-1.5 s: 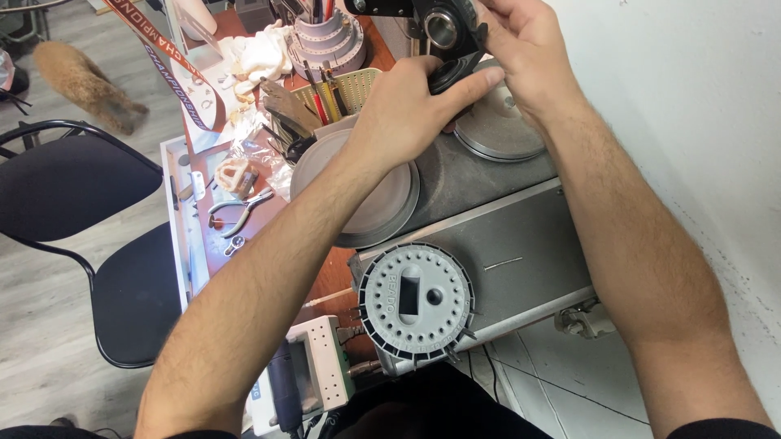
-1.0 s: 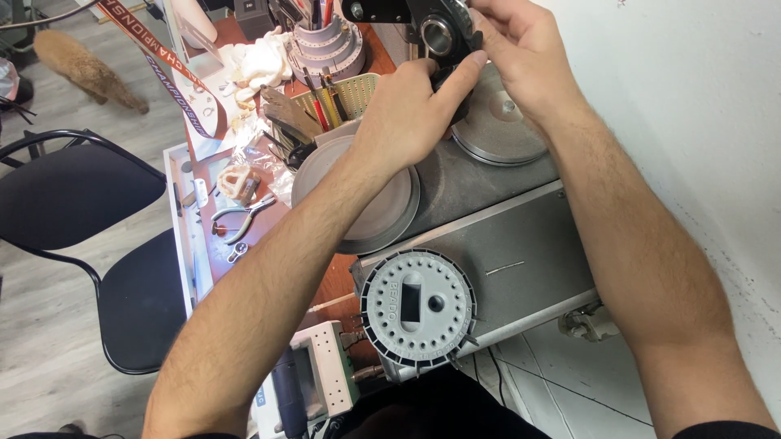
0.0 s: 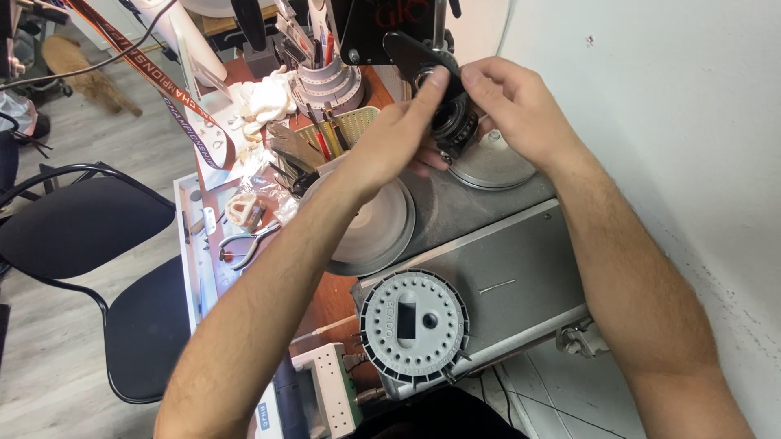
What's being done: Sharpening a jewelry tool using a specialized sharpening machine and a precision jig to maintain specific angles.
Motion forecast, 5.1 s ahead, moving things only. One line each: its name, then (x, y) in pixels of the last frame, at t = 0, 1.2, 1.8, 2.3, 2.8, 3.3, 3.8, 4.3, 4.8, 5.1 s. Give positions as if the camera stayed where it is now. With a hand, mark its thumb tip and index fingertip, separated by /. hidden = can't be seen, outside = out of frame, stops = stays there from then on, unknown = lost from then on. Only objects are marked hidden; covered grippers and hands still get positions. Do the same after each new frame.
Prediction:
left hand: (440, 73)/(460, 137) (421, 14)/(430, 51) (422, 11)/(423, 68) (419, 15)/(422, 70) (404, 19)/(429, 76) (401, 23)/(426, 67) (395, 28)/(439, 66) (392, 30)/(436, 72) (393, 32)/(444, 81) (394, 34)/(443, 82)
right hand: (467, 74)/(453, 85) (445, 95)/(456, 89) (446, 89)/(456, 88) (446, 88)/(453, 86) (420, 157)/(461, 63) (430, 152)/(458, 64) (433, 147)/(456, 57) (437, 152)/(455, 57) (441, 153)/(460, 61) (442, 155)/(461, 63)

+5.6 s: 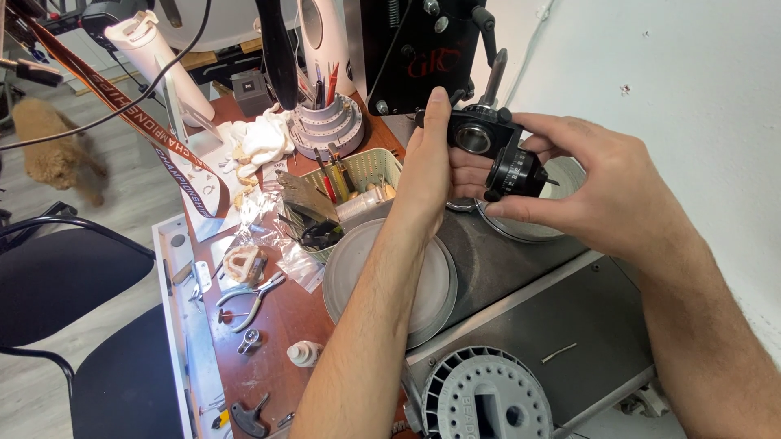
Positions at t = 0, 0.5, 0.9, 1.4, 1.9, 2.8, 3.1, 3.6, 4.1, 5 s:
black precision sharpening jig: (498, 148) (499, 148) (487, 156) (469, 181) (468, 181) (471, 197) (474, 198) (474, 198) (475, 198) (466, 207)
left hand: (438, 88)/(493, 141) (440, 89)/(495, 140) (440, 95)/(488, 133) (478, 179)/(483, 173) (503, 190)/(466, 165) (495, 120)/(474, 134) (492, 101)/(483, 132) (497, 99)/(482, 123) (504, 99)/(476, 128) (486, 124)/(468, 138)
right hand: (496, 213)/(513, 118) (497, 213)/(511, 119) (524, 160)/(506, 132) (508, 172)/(487, 165) (492, 172)/(487, 160) (492, 220)/(489, 166) (467, 250)/(487, 172) (464, 236)/(485, 172) (462, 234)/(485, 171) (464, 243)/(473, 177)

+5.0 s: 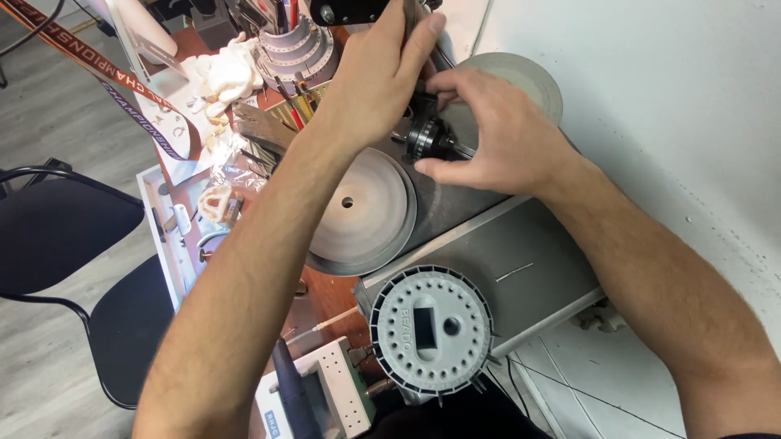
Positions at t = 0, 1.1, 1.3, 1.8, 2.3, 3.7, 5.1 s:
left hand: (436, 19)/(423, 42) (432, 35)/(421, 44) (393, 67)/(378, 67) (456, 177)/(408, 137) (434, 174)/(413, 126) (442, 127)/(394, 152) (424, 155)/(413, 134)
right hand: (423, 165)/(430, 89) (430, 175)/(430, 92) (445, 159)/(452, 79) (510, 66)/(502, 58) (495, 86)/(495, 74) (408, 181)/(440, 129) (411, 179)/(445, 129)

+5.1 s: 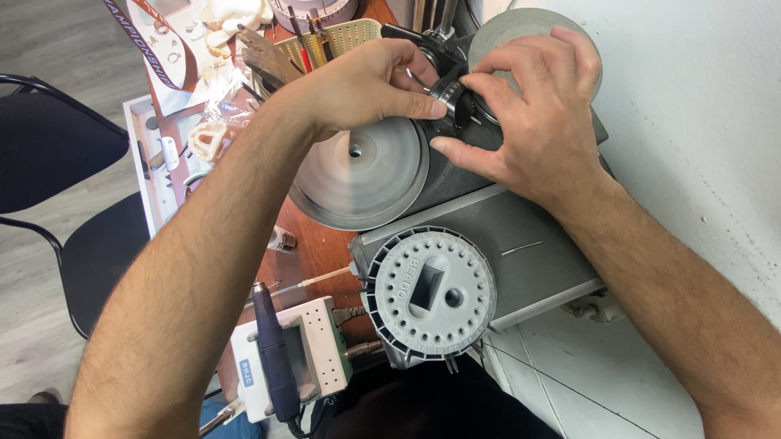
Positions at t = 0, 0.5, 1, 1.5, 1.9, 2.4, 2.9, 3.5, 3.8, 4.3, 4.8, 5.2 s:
black precision sharpening jig: (445, 85) (442, 82) (443, 79) (437, 79) (437, 81) (438, 80) (440, 79) (441, 72) (430, 71) stops
left hand: (445, 110)/(434, 87) (443, 110)/(428, 87) (441, 109)/(429, 89) (442, 108)/(428, 91) (440, 107)/(424, 91) (442, 108)/(424, 92) (464, 92)/(420, 90) (450, 107)/(421, 83) (433, 107)/(416, 82) (435, 149)/(417, 77) (428, 134)/(418, 76) (440, 134)/(424, 85)
right hand: (426, 135)/(473, 83) (425, 149)/(470, 84) (429, 148)/(469, 84) (430, 147)/(470, 86) (429, 148)/(468, 86) (432, 148)/(468, 85) (435, 155)/(476, 71) (451, 29)/(442, 20) (440, 53)/(436, 22) (443, 51)/(433, 17) (452, 34)/(433, 19) (458, 34)/(431, 20)

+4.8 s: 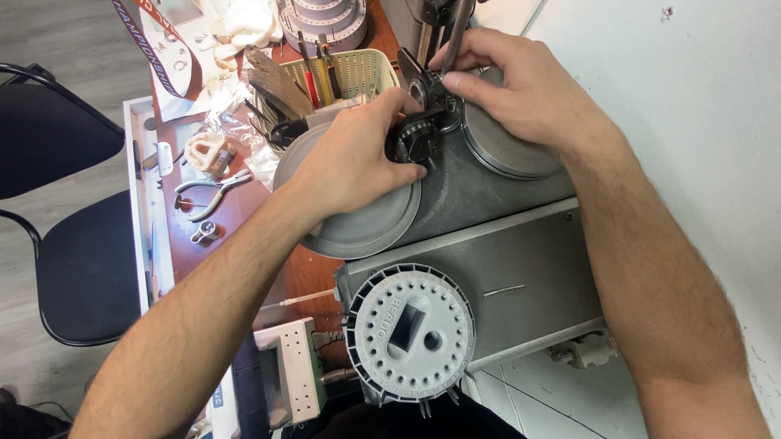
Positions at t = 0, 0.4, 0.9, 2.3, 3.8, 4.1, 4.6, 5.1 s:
black precision sharpening jig: (423, 117) (425, 117) (434, 100) (413, 92) (393, 102) (393, 102) (394, 99) (407, 101)
left hand: (422, 172)/(417, 116) (434, 172)/(422, 124) (437, 157)/(425, 105) (366, 124)/(397, 76) (350, 266)/(296, 128) (339, 170)/(319, 93) (380, 129)/(384, 87) (381, 124)/(388, 89)
right hand: (452, 82)/(435, 66) (458, 81)/(433, 66) (460, 65)/(457, 44) (457, 92)/(470, 78) (417, 186)/(421, 140) (476, 99)/(489, 74) (500, 93)/(500, 78) (443, 95)/(453, 78)

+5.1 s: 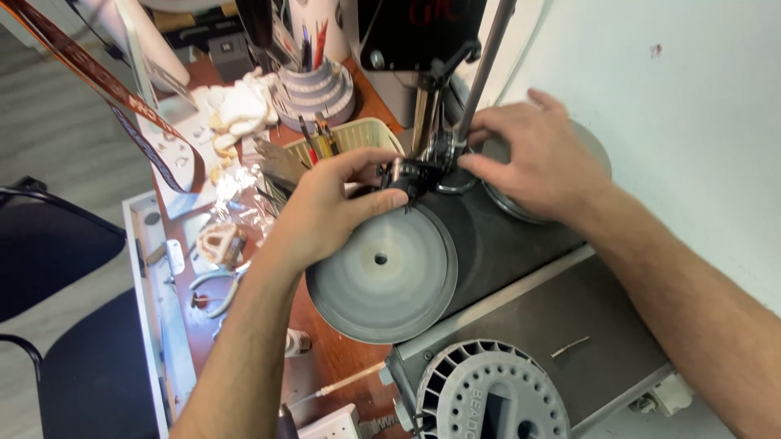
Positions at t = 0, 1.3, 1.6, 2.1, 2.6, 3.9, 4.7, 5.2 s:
black precision sharpening jig: (425, 171) outside (692, 139) (686, 204) (684, 209) (691, 215) (686, 219) (679, 221)
left hand: (403, 197)/(402, 161) (602, 57)/outside (643, 159)/(651, 112) (641, 154)/(636, 149) (599, 149)/(632, 147) (592, 180)/(590, 193) (573, 195)/(570, 194) (567, 194)/(560, 194)
right hand: (457, 158)/(461, 140) outside (765, 159)/(704, 78) (703, 223)/(731, 202) (690, 236)/(738, 224) (698, 246)/(712, 263) (681, 248)/(682, 237) (675, 251)/(672, 238)

